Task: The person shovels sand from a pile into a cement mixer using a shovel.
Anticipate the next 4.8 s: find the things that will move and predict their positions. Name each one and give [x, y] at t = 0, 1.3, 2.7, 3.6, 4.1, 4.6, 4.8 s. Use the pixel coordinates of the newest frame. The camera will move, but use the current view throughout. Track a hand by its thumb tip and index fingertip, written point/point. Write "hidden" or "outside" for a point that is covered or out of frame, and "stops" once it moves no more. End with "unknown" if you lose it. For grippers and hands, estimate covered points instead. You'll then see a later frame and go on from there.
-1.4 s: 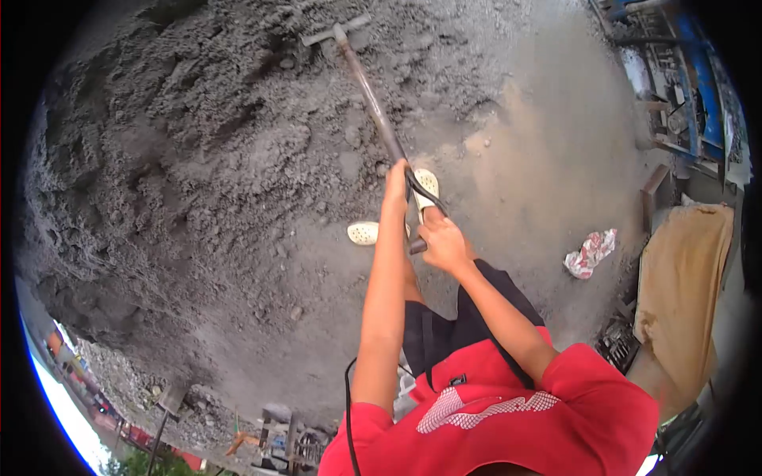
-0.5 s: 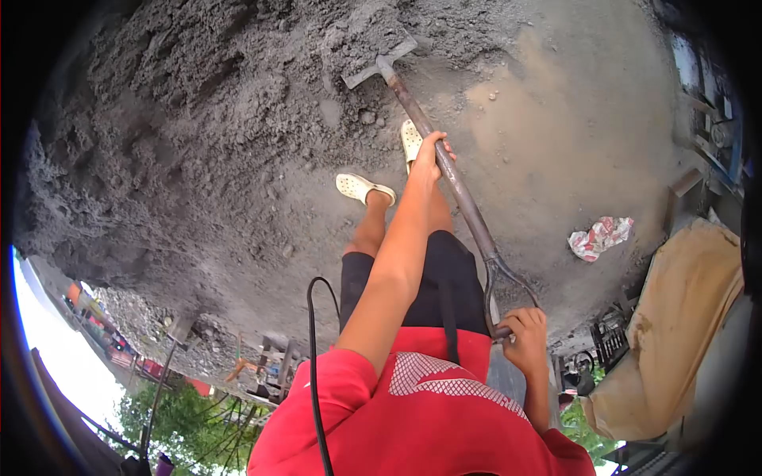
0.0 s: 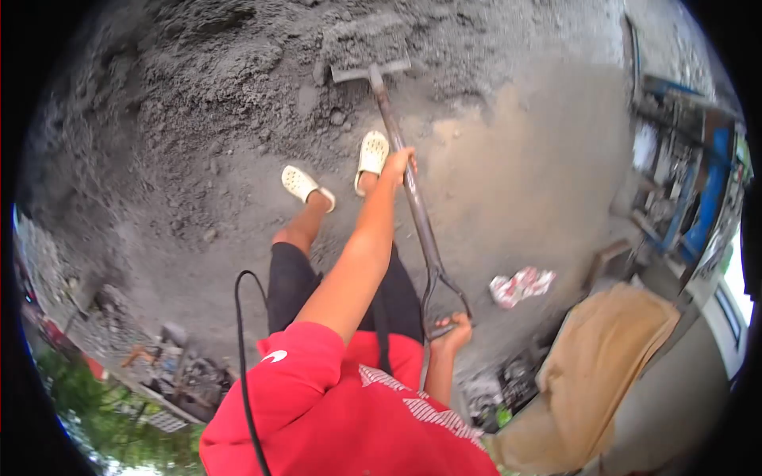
metal shovel with D-handle: [405, 167] outside [127, 404] [77, 269] [105, 269] [90, 339] [104, 299]
left hand: [415, 154]/[413, 157] outside [156, 190]/[176, 191] [171, 300]/[165, 266] [139, 342]/[114, 320] [105, 327]/[100, 313] [93, 315]/[89, 299]
right hand: [458, 316]/[460, 315] outside unknown

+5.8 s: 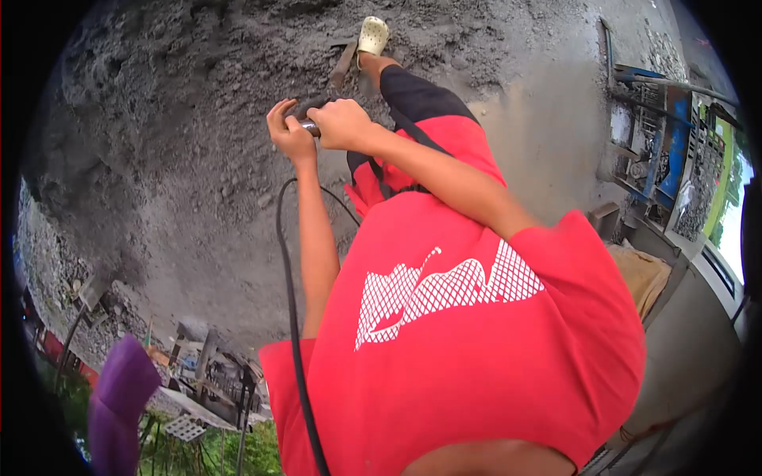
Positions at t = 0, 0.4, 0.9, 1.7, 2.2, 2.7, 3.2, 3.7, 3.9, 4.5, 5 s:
metal shovel with D-handle: [338, 76] [344, 80] [347, 90] [360, 94] [423, 93] [474, 113] [477, 137] [388, 136] [291, 241] [387, 404] [369, 310]
left hand: [290, 119]/[294, 106] [309, 121]/[310, 104] [327, 140]/[318, 135] [345, 168]/[337, 164] [437, 143]/[434, 142] [451, 101]/[454, 107] [476, 131]/[476, 134] [406, 128]/[409, 132] [317, 228]/[327, 230] [379, 414]/[372, 409] [340, 342]/[345, 338]
right hand: [328, 139]/[327, 129] [350, 146]/[345, 135] [353, 165]/[350, 156] [372, 183]/[370, 173] [464, 164]/[467, 160] [530, 192]/[528, 188] [544, 203]/[545, 203] [519, 143]/[520, 145] [437, 127]/[439, 126] [402, 338]/[398, 343] [388, 232]/[390, 232]

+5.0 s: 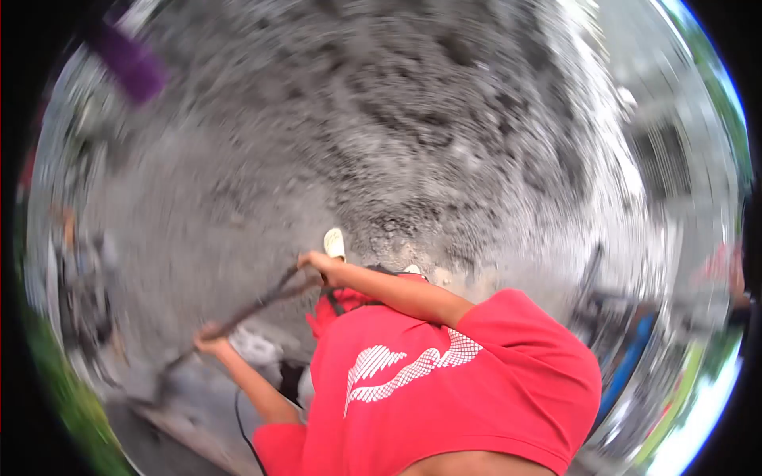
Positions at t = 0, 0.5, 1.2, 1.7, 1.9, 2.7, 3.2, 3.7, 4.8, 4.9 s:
metal shovel with D-handle: [238, 318] [412, 253] [486, 211] [435, 183] [423, 172] [437, 154] [448, 157] [424, 192] [459, 283] [460, 289]
left hand: [197, 328]/[202, 328] [386, 232]/[386, 236] [468, 199]/[467, 217] [366, 180]/[376, 182] [371, 173]/[373, 171] [412, 161]/[415, 160] [420, 171]/[424, 168] [387, 237]/[384, 226] [451, 279]/[449, 281] [456, 281]/[455, 285]
right hand: [300, 266]/[301, 270] [475, 290]/[496, 273] [502, 233]/[499, 241] [385, 210]/[387, 191] [380, 203]/[381, 188] [412, 189]/[417, 186] [418, 194]/[424, 191] [385, 253]/[389, 251] [471, 365]/[489, 361] [480, 366]/[492, 375]

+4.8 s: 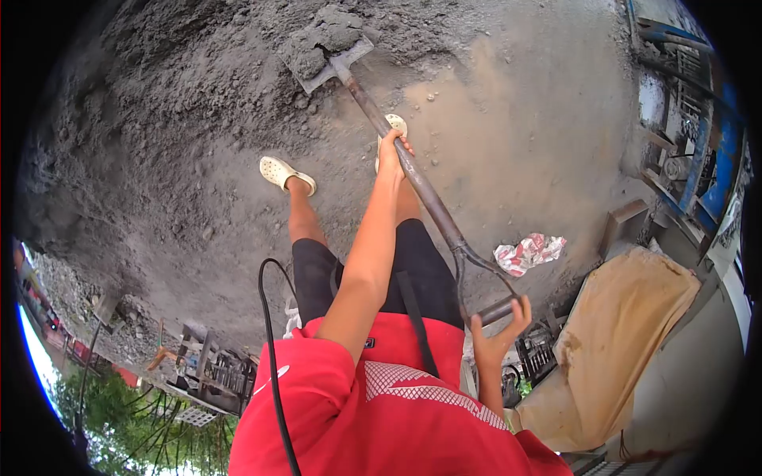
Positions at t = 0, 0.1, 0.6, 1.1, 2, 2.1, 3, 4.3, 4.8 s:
metal shovel with D-handle: [399, 149] [411, 155] [392, 184] [181, 256] [242, 463] [231, 448] [242, 185] [176, 335] [104, 374]
left hand: [400, 129]/[399, 136] [408, 130]/[409, 139] [406, 177]/[405, 184] [174, 249]/[180, 252] [253, 468]/[249, 463] [239, 455]/[240, 453] [195, 129]/[190, 143] [225, 190]/[230, 192] [98, 218]/[157, 211]
right hand: [482, 316]/[515, 300] [508, 296]/[538, 298] [500, 312]/[510, 312] [327, 218]/[337, 207] [217, 438]/[212, 438] [207, 421]/[204, 418] unknown

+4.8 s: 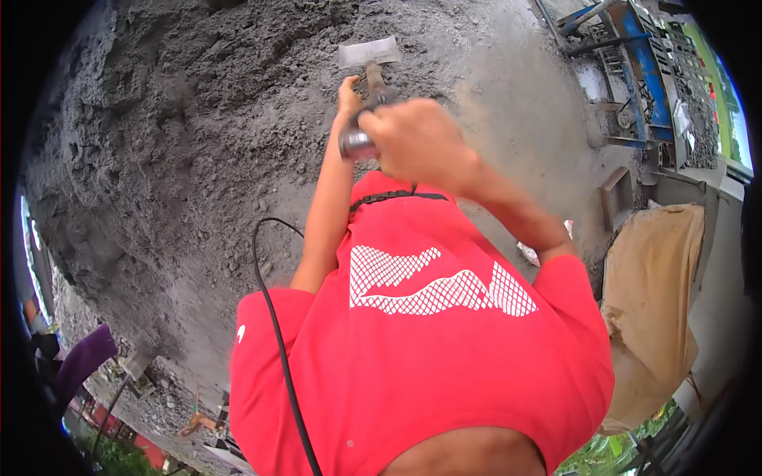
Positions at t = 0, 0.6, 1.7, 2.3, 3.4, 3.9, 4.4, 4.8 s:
metal shovel with D-handle: [375, 89] [341, 92] [308, 67] [326, 104] [441, 145] [442, 159] [302, 191] [254, 415]
left hand: [357, 76]/[380, 86] [326, 106]/[329, 101] [273, 101]/[274, 97] [318, 160]/[315, 155] [441, 152]/[439, 156] [449, 161]/[451, 164] [319, 176]/[324, 179] [243, 438]/[253, 437]
right hand: [387, 143]/[384, 136] [340, 128]/[344, 120] [283, 119]/[289, 115] [326, 172]/[330, 168] [507, 217]/[513, 207] [516, 225]/[519, 226] [439, 163]/[441, 160] [266, 287]/[263, 280]

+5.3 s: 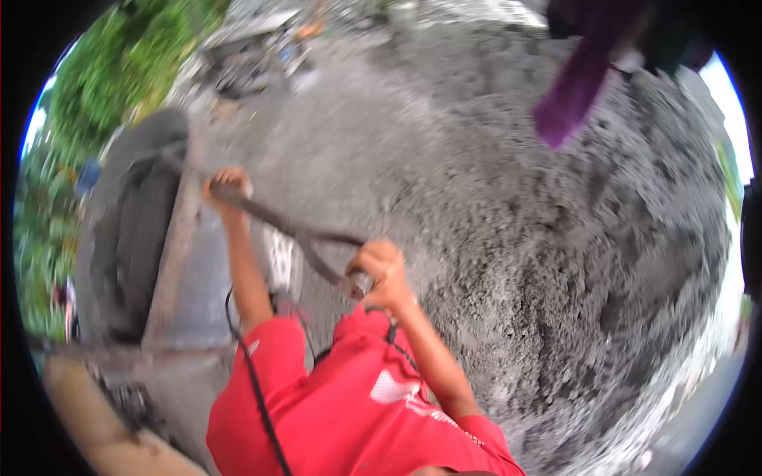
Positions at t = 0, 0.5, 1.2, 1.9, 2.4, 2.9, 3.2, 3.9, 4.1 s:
metal shovel with D-handle: [256, 211] [421, 287] [517, 468] [528, 413] [532, 416] [515, 414] stops
left hand: [208, 180]/[215, 184] [414, 257]/[412, 263] [514, 450]/[506, 455] [535, 388]/[541, 375] [527, 407]/[529, 411] [489, 404]/[491, 407] [488, 403]/[487, 404] [518, 413]/[515, 413] [507, 407]/[505, 408]
right hand: [353, 278]/[360, 269] [479, 380]/[506, 375] outside [515, 402]/[517, 406] [513, 410]/[510, 413] [476, 405]/[472, 409] [475, 402]/[471, 405] [486, 414]/[485, 415] [478, 408]/[476, 409]

